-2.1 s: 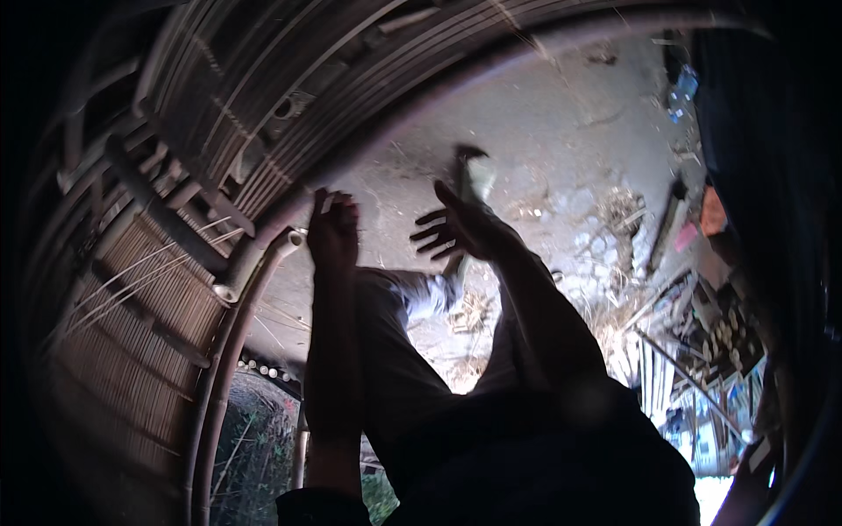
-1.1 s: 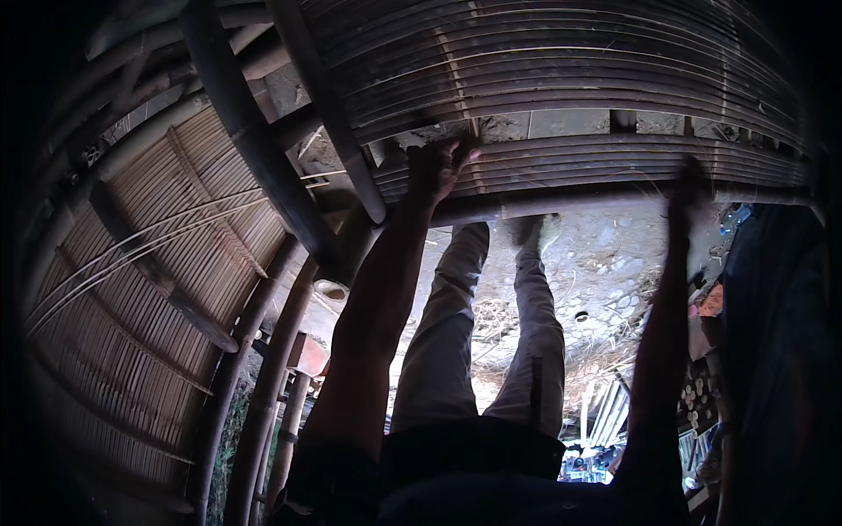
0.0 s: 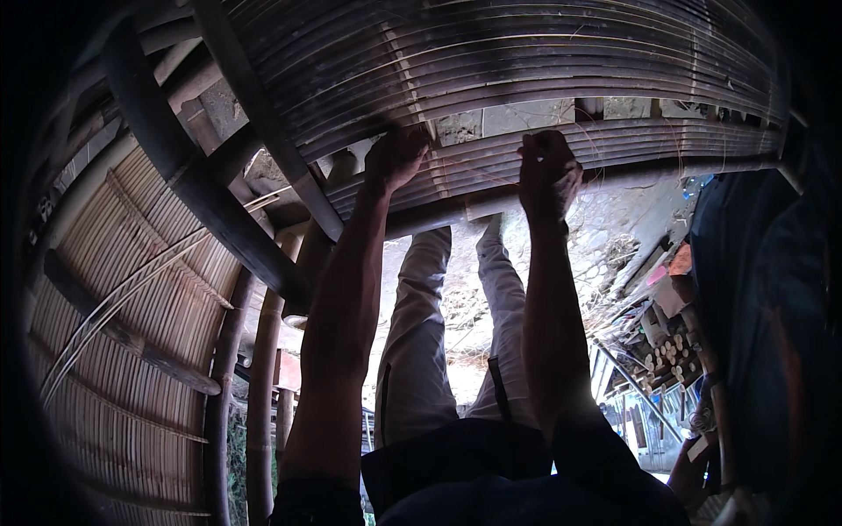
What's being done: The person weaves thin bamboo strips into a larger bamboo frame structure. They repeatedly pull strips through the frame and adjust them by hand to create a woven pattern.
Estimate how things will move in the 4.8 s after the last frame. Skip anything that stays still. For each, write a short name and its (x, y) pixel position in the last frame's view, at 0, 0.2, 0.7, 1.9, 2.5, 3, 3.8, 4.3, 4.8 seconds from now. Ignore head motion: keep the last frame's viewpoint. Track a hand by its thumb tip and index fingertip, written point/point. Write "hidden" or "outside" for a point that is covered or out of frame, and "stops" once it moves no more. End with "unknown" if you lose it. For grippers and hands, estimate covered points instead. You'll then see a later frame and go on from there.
thin bamboo binding strip: (592, 155) (579, 164) (552, 165) hidden (444, 180) (500, 198) (497, 218) hidden hidden
left hand: (426, 140)/(420, 143) (426, 144)/(423, 141) (414, 142)/(410, 136) (415, 150)/(397, 127) (428, 148)/(425, 140) (435, 151)/(421, 143) (431, 147)/(406, 121) (394, 124)/(383, 115) (409, 128)/(397, 129)
right hand: (531, 136)/(533, 144) (474, 136)/(479, 132) (437, 138)/(440, 135) (621, 384)/(624, 383) (450, 203)/(467, 188) (544, 196)/(543, 185) (558, 261)/(551, 255) (666, 276)/(665, 261) (718, 284)/(730, 279)

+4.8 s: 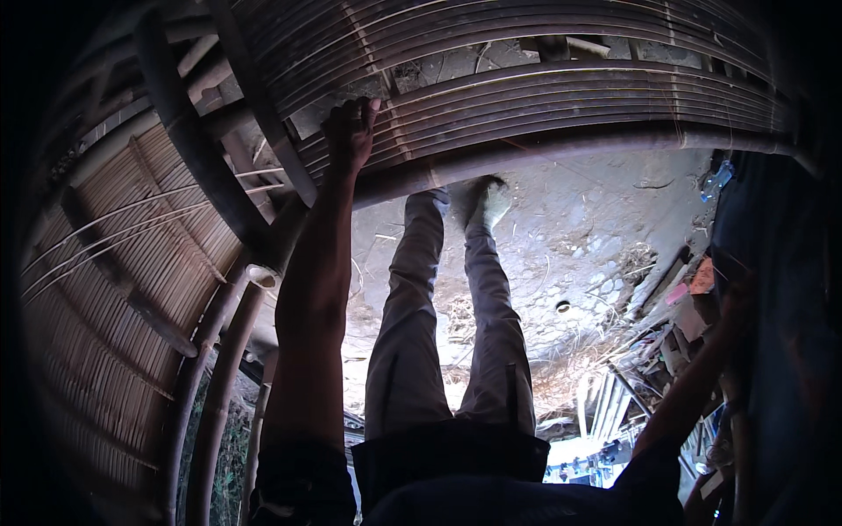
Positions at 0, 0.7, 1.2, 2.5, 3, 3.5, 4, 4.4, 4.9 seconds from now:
thin bamboo binding strip: hidden (532, 138) (388, 100) (401, 151) (389, 174) hidden hidden hidden hidden
left hand: (378, 100)/(370, 104) (390, 113)/(397, 98) (352, 112)/(346, 106) (394, 107)/(393, 108) (398, 114)/(391, 119) (396, 99)/(385, 90) (621, 60)/(600, 54) (622, 66)/(600, 60) (588, 68)/(587, 68)
right hand: (738, 280)/(750, 273) (383, 109)/(399, 111) (415, 83)/(422, 67) (427, 167)/(410, 181) (450, 233)/(445, 229) (552, 232)/(547, 215) (701, 207)/(701, 211) (725, 179)/(726, 180) (600, 83)/(588, 71)

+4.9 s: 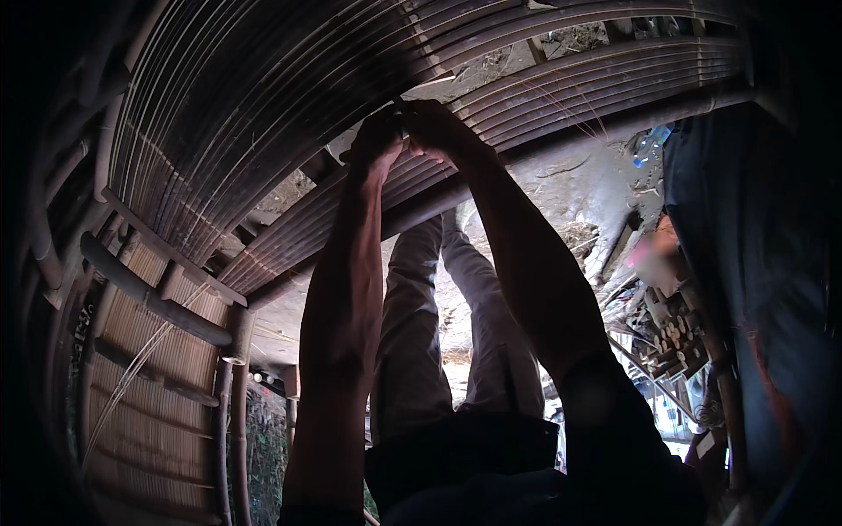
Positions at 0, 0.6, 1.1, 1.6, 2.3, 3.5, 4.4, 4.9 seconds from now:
thin bamboo binding strip: (563, 110) (466, 171) (511, 213) (459, 145) (489, 179) hidden hidden hidden
thin bamboo binding strip: hidden (602, 126) (602, 126) (602, 126) (602, 126) (622, 124) (641, 75) hidden
left hand: (400, 120)/(406, 113) (401, 259)/(365, 225) (410, 118)/(388, 102) (413, 114)/(402, 113) (411, 117)/(401, 116) (494, 61)/(502, 59) (543, 65)/(523, 72) (515, 166)/(506, 134)
right hand: (406, 140)/(396, 128) (491, 148)/(503, 121) (650, 296)/(639, 303) (494, 164)/(528, 133) (540, 245)/(539, 245) (678, 201)/(681, 201) (544, 53)/(548, 68) (576, 153)/(556, 84)

